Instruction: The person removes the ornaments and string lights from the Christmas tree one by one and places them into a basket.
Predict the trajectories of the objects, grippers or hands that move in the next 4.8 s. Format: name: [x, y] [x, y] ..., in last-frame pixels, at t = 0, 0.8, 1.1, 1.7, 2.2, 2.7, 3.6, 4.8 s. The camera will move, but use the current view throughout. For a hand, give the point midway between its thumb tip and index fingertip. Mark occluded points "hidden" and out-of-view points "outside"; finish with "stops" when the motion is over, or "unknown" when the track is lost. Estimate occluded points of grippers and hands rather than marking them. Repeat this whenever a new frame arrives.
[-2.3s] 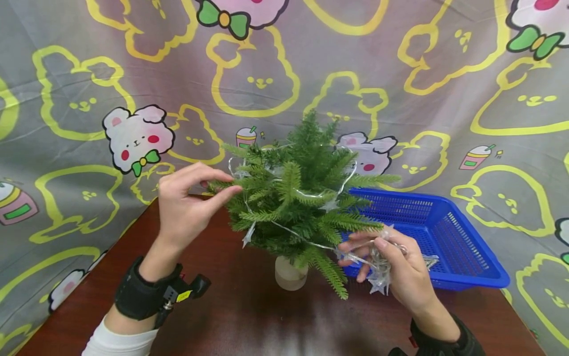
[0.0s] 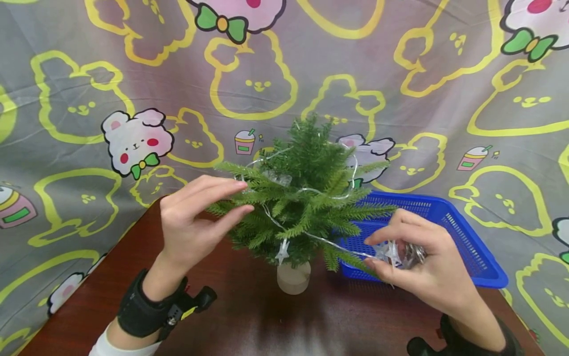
star string lights: [397, 255] [393, 258] [392, 258] [390, 253] [400, 245] [410, 235] stops
left hand: [247, 196] [211, 170] [217, 163] [222, 173] [223, 182] [227, 190] [227, 191] [230, 187]
right hand: [369, 255] [359, 247] [357, 253] [366, 237] [375, 234] [380, 226] [380, 239] [378, 241]

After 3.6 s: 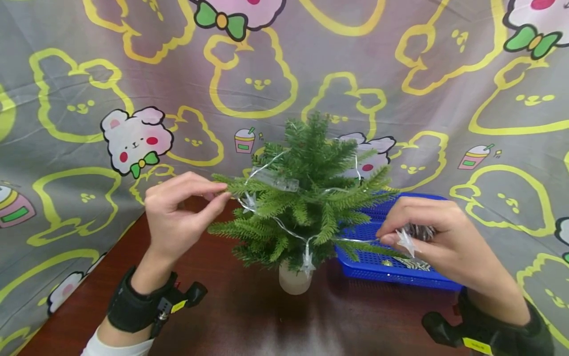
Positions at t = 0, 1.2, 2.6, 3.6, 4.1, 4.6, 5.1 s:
star string lights: [412, 237] [408, 236] [411, 229] [396, 261] [403, 266] [399, 261] [386, 268]
left hand: [226, 191] [229, 187] [238, 203] stops
right hand: [381, 239] [378, 241] [381, 222] [364, 267] [373, 277] [371, 258] [364, 266]

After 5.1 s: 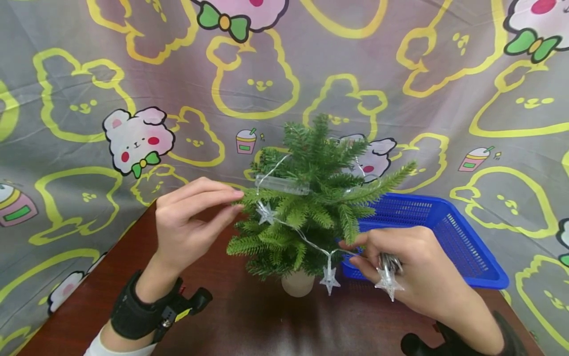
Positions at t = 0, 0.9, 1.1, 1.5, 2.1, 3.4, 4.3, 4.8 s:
star string lights: [388, 269] [371, 273] [371, 273] [370, 273] [369, 273] [408, 255] [413, 257] [432, 252]
left hand: [241, 202] [239, 200] [240, 201] [240, 203] [233, 190] [240, 244] [251, 257] [267, 266]
right hand: [366, 266] [336, 268] [337, 263] [342, 265] [341, 274] [377, 236] [381, 241] [399, 248]

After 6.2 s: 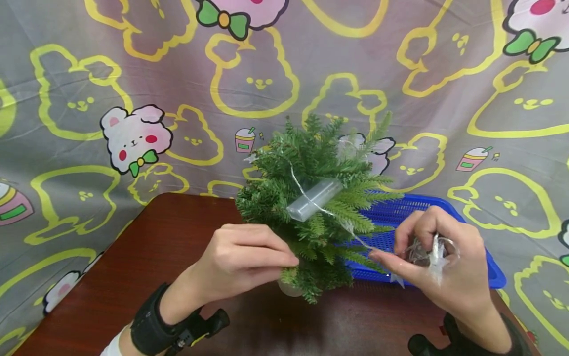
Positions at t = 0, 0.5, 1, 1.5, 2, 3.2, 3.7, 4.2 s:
star string lights: [433, 255] [422, 256] [420, 257] [418, 260] [422, 271] [426, 255] [425, 226] hidden
left hand: [294, 265] [267, 251] [241, 191] [248, 204] [248, 211] [251, 224] [253, 230] [253, 232]
right hand: [398, 253] [381, 242] [380, 235] [379, 249] [387, 239] [388, 240] [389, 213] unknown

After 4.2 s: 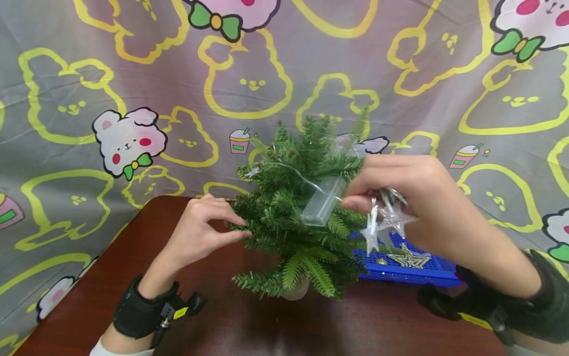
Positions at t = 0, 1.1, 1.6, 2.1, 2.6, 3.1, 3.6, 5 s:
star string lights: hidden [367, 199] [343, 195] [340, 173] [341, 183] [342, 188] [341, 190] [369, 179]
left hand: [248, 232] [248, 239] [249, 239] [248, 239] [251, 243] [231, 202] [237, 224] [255, 272]

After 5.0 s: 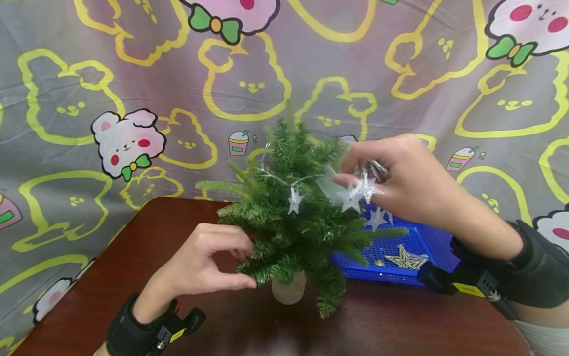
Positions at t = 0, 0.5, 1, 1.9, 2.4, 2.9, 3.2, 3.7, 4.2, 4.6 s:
left hand: [254, 272] [261, 284] [258, 277] [224, 206] [225, 205] [213, 198] [213, 203] [223, 224] [232, 236] [182, 210]
right hand: [343, 182] [347, 177] [350, 176] [351, 172] [353, 168] [346, 161] [341, 159] [337, 181] [341, 213] [337, 209]

